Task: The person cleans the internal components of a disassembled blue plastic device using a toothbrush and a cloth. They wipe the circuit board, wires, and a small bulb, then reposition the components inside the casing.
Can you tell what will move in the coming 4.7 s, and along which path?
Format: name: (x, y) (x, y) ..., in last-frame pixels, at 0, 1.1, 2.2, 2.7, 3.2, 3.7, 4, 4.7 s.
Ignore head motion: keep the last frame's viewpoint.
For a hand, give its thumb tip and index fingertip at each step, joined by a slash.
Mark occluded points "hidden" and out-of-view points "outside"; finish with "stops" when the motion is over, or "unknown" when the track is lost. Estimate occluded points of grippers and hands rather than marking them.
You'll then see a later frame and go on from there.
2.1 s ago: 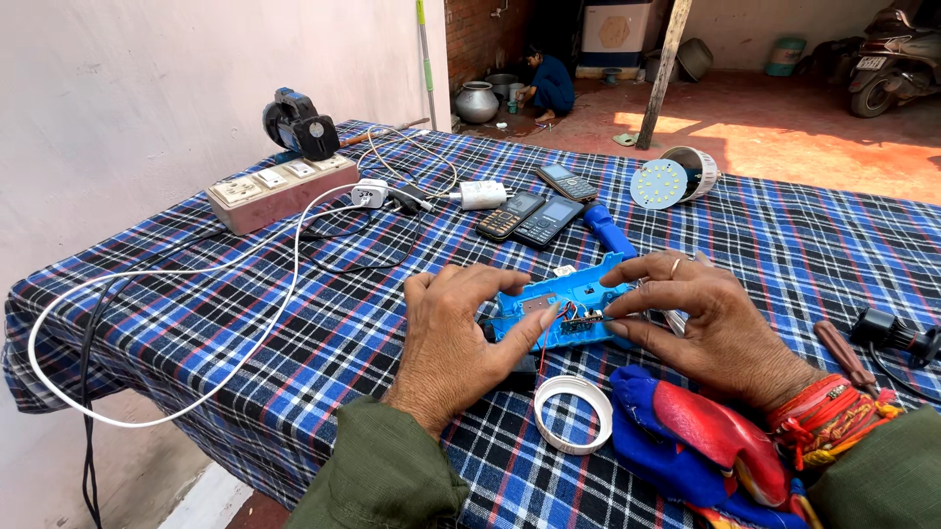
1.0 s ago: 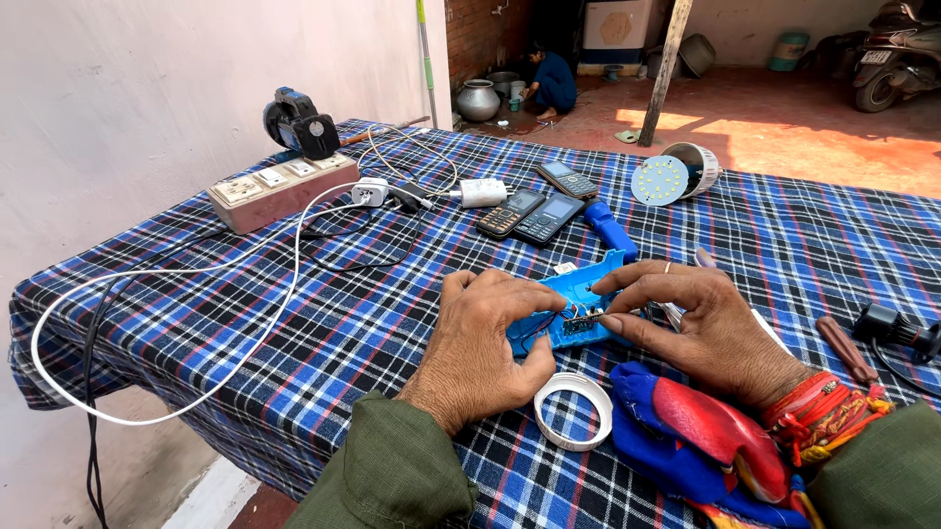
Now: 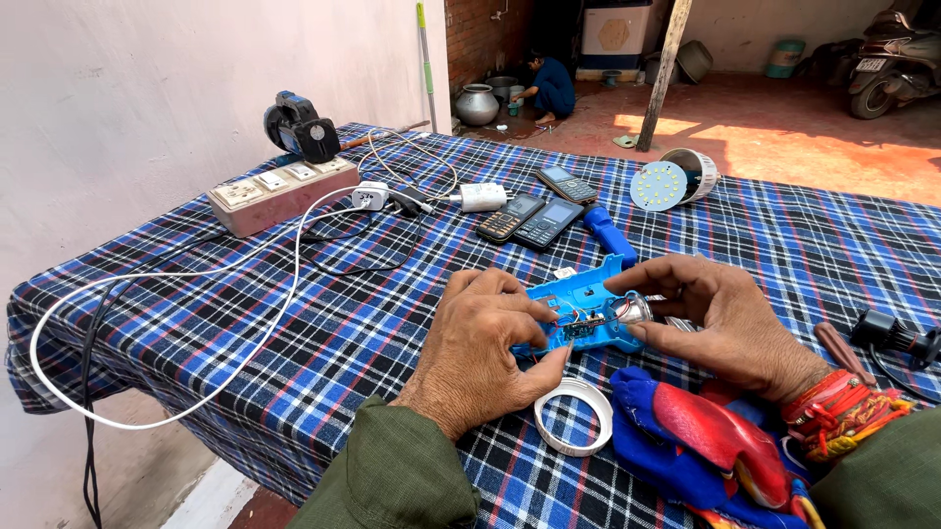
silver reflector with LED bulb: (632, 312) (628, 307) (602, 310) (598, 307) (597, 310) (610, 287) (616, 293) (611, 297)
left hand: (563, 362)/(540, 352) (564, 368)/(556, 303) (598, 377)/(583, 316) (608, 367)/(580, 301) (604, 379)/(576, 305) (610, 378)/(573, 315) (617, 359)/(597, 274) (621, 355)/(612, 261)
right hand: (631, 331)/(619, 283) (643, 334)/(624, 287) (620, 329)/(606, 294) (614, 338)/(598, 290) (610, 345)/(596, 288) (625, 314)/(611, 264) (635, 308)/(614, 265) (622, 259)/(616, 305)

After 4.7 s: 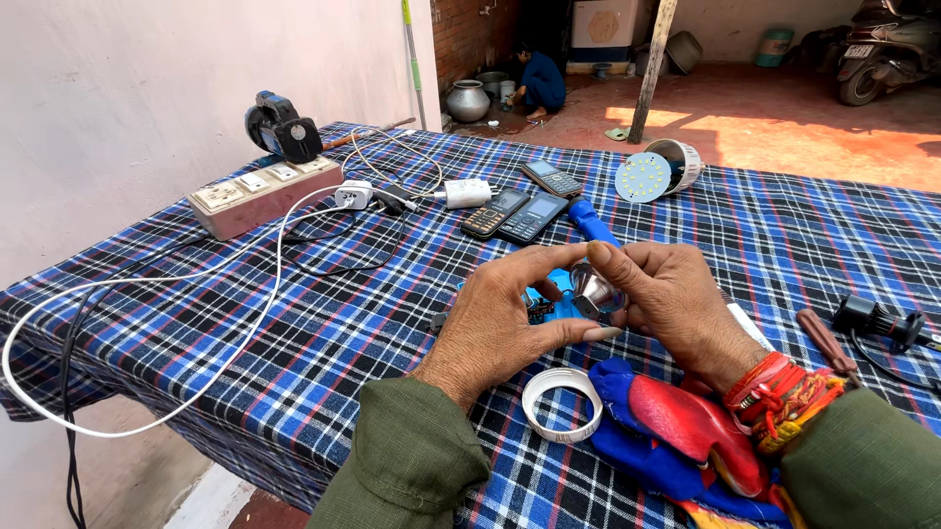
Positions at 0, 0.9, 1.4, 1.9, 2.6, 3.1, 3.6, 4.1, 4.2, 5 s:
blue plastic flashlight casing: (547, 301) (547, 301) (547, 301) (533, 318) (545, 300) (567, 315) stops
silver reflector with LED bulb: (593, 288) (542, 258) (542, 256) (541, 257) (538, 263) (549, 278) (559, 262) (547, 260) (549, 267) (559, 282)
left hand: (602, 346)/(592, 252) (543, 248)/(536, 249) (543, 249)/(535, 229) (541, 255)/(524, 232) (527, 237)/(534, 234) (547, 256)/(554, 235) (543, 253)/(548, 232) (564, 281)/(548, 223) (566, 289)/(547, 229) (581, 309)/(566, 257)
right hand: (603, 250)/(600, 297) (582, 292)/(573, 284) (537, 322)/(564, 313) (531, 313)/(550, 311) (530, 341)/(540, 327) (580, 266)/(564, 252) (593, 269)/(581, 251) (573, 292)/(580, 231) (575, 306)/(576, 218) (568, 317)/(582, 262)

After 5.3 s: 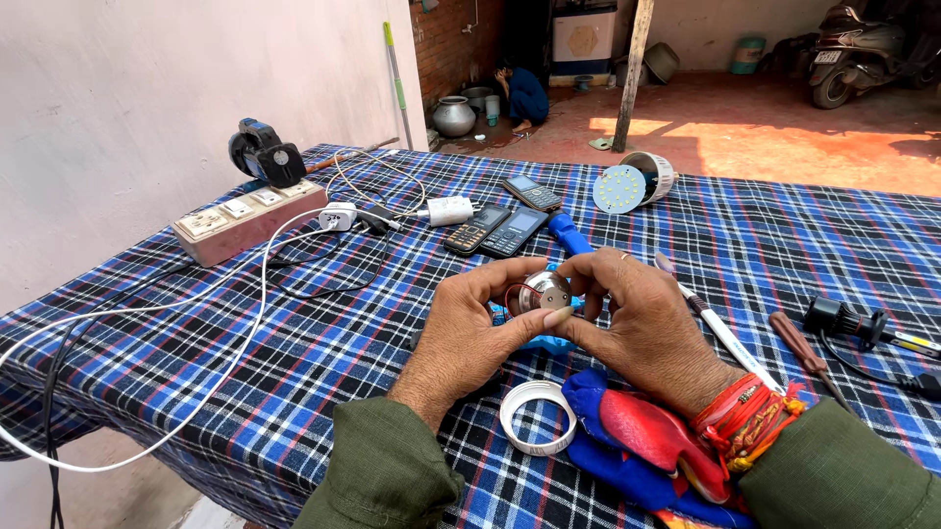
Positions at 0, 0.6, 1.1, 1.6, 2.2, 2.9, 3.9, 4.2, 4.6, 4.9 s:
clear round lens: hidden hidden hidden hidden hidden (602, 321) (603, 341) stops
white toothbrush: (718, 325) (718, 325) (718, 325) (718, 325) hidden hidden (721, 328) (680, 240) (628, 287) (611, 301)
left hand: (559, 322)/(547, 266) (560, 319)/(551, 272) (559, 319)/(548, 273) (562, 334)/(546, 272) (564, 334)/(544, 271) (569, 341)/(544, 273) (563, 342)/(542, 271) (561, 332)/(535, 266) (555, 320)/(529, 265) (550, 321)/(526, 262)
right hand: (548, 333)/(564, 276) (676, 305)/(716, 278) (628, 278)/(646, 254) (564, 312)/(556, 275) (580, 302)/(556, 267) (620, 297)/(611, 289) (681, 313)/(713, 317) (662, 249)/(679, 234) (618, 303)/(602, 265) (607, 323)/(590, 289)

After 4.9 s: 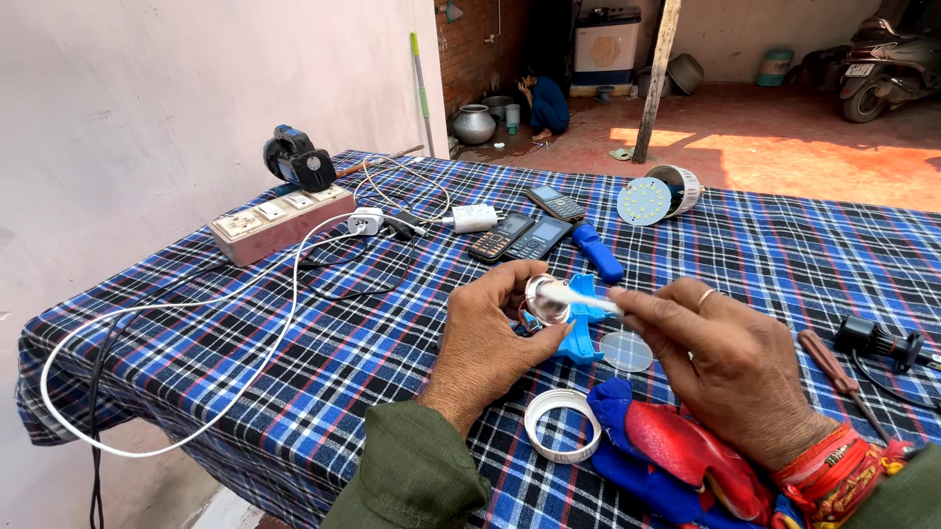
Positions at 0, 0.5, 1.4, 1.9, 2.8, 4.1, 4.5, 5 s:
silver reflector with LED bulb: (547, 300) (531, 293) (530, 287) (541, 288) (556, 306) (558, 313) (556, 314) (542, 294)
white toothbrush: (632, 312) (616, 311) (647, 302) (655, 300) (652, 288) (644, 287) (638, 293) (654, 295)
left hand: (569, 330)/(546, 271) (566, 322)/(533, 270) (562, 309)/(524, 266) (567, 319)/(534, 263) (574, 340)/(561, 281) (578, 340)/(562, 280) (578, 346)/(563, 282) (567, 327)/(537, 267)
right hand: (627, 333)/(611, 299) (620, 332)/(602, 292) (646, 313)/(635, 291) (648, 309)/(636, 289) (652, 299)/(638, 282) (645, 294)/(636, 280) (636, 302)/(627, 289) (652, 308)/(642, 298)

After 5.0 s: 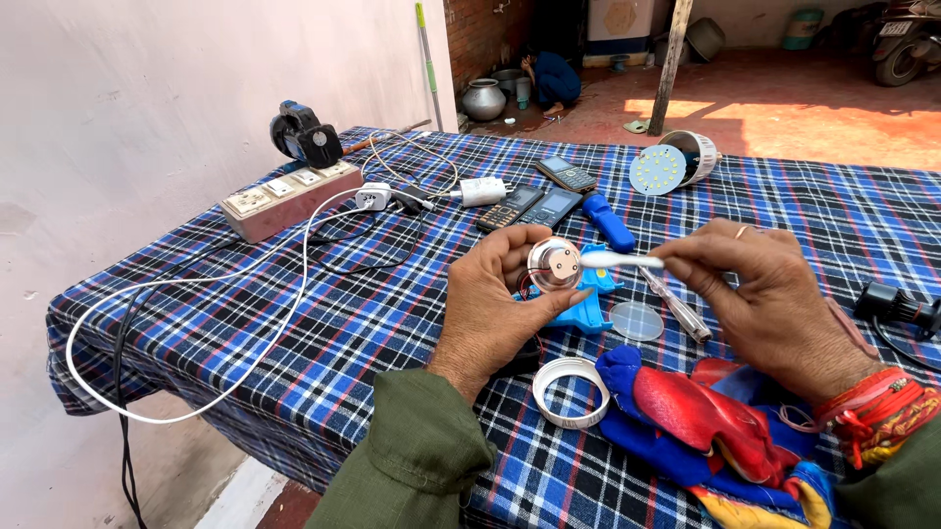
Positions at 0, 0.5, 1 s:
white toothbrush: (670, 264) (669, 268) (636, 293)
right hand: (668, 278)/(658, 267) (673, 279)/(664, 264) (636, 308)/(634, 286)

